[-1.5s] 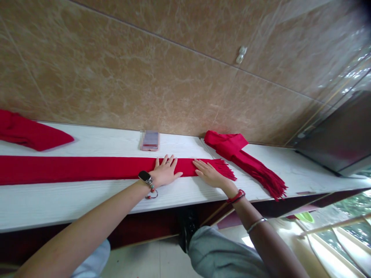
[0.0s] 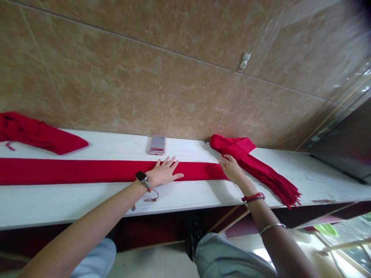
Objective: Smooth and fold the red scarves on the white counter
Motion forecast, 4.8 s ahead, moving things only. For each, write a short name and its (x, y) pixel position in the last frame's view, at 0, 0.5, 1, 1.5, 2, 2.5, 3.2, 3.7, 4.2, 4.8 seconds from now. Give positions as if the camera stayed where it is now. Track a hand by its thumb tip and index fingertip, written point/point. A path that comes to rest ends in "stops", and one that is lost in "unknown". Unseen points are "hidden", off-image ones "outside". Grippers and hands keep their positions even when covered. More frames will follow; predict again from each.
long red fringed scarf: (126, 171) (109, 171) (98, 172) (98, 171) (95, 171) (113, 175) (113, 172) (120, 172) (119, 171) (117, 173)
left hand: (183, 175)/(179, 162) (146, 175)/(146, 163) (135, 181)/(141, 176) (131, 179)/(137, 180) (131, 173)/(138, 168) (97, 179)/(104, 167) (16, 179)/(25, 168) outside (15, 174)/(24, 165) outside
right hand: (220, 162)/(218, 160) (162, 174)/(159, 166) (162, 180)/(156, 176) (167, 180)/(165, 181) (157, 171)/(154, 169) (138, 180)/(134, 169) (62, 188)/(62, 176) (64, 188)/(62, 177) (65, 188)/(64, 177) (53, 189)/(49, 181)

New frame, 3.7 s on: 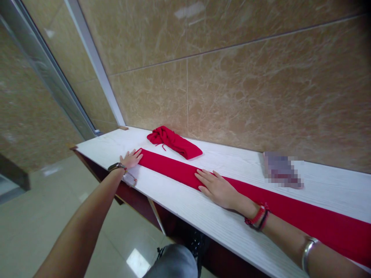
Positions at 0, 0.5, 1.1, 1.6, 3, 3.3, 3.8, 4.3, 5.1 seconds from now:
long red fringed scarf: (232, 185) (234, 185) (232, 186) (227, 188) (231, 189) (232, 189) (238, 190) (242, 188) (252, 191)
left hand: (142, 154)/(142, 150) (168, 163)/(169, 157) (148, 166)/(156, 163) (148, 167)/(155, 166) (149, 165)/(156, 164) (162, 164)/(169, 163) (189, 177)/(190, 166) (219, 177)/(218, 166) (362, 251)/(370, 236)
right hand: (198, 188)/(193, 175) (199, 188)/(194, 176) (194, 187)/(189, 177) (175, 177)/(174, 177) (175, 182)/(173, 180) (181, 183)/(181, 167) (277, 210)/(268, 193) outside outside

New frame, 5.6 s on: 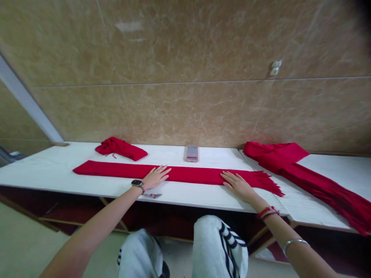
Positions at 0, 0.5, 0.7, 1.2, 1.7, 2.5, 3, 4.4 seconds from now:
long red fringed scarf: (174, 174) (163, 173) (165, 173) (168, 173) (172, 173) (172, 173) (163, 172) (185, 177)
left hand: (167, 176)/(171, 170) (144, 177)/(146, 169) (143, 178)/(144, 169) (142, 177)/(144, 169) (166, 173)/(168, 166) (153, 169)/(154, 163) unknown
right hand: (224, 184)/(220, 175) (166, 175)/(164, 167) (157, 179)/(155, 171) (213, 181)/(208, 173) (182, 178)/(181, 170) (189, 175)/(187, 167) (128, 177)/(127, 170) (149, 154)/(145, 157)

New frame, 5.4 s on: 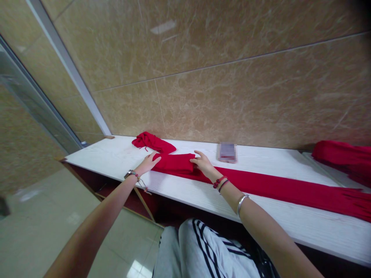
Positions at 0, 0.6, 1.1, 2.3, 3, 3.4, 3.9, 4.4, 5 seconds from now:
long red fringed scarf: (233, 178) (237, 180) (237, 179) (239, 180) (238, 180) (239, 180) (239, 180) stops
right hand: (191, 160)/(193, 151) (197, 154)/(200, 150) (196, 158)/(197, 151) (198, 166)/(197, 156) (197, 167)/(195, 159) (197, 168)/(195, 159) (197, 168)/(195, 158) (195, 168)/(193, 158) (194, 163)/(194, 153)

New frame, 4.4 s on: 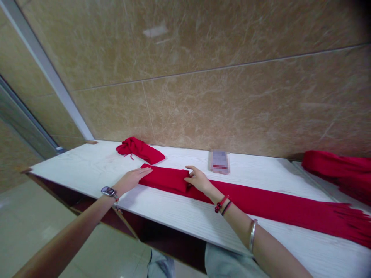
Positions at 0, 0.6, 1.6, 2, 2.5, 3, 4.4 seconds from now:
left hand: (137, 176)/(152, 171) (135, 176)/(152, 167) (132, 178)/(147, 169) (131, 181)/(145, 171) (153, 178)/(157, 169) (157, 180)/(158, 169) (162, 181)/(164, 171)
right hand: (186, 180)/(184, 168) (184, 175)/(185, 164) (182, 177)/(183, 165) (182, 178)/(182, 167) (183, 178)/(182, 166) (169, 190)/(169, 175) (173, 195)/(169, 183)

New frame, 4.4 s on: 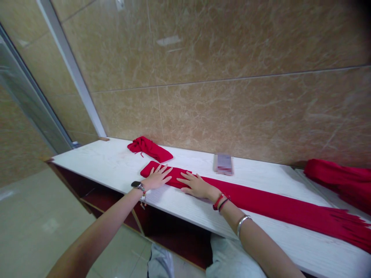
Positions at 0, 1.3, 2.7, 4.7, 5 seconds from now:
long red fringed scarf: (237, 196) (236, 196) (225, 191) (228, 193) (231, 194)
left hand: (171, 177)/(172, 169) (161, 178)/(174, 175) (135, 175)/(146, 168) (144, 166)/(141, 167) (143, 169)/(139, 163)
right hand: (180, 189)/(177, 179) (190, 187)/(184, 171) (168, 174)/(161, 172) (163, 181)/(162, 175) (164, 178)/(164, 174)

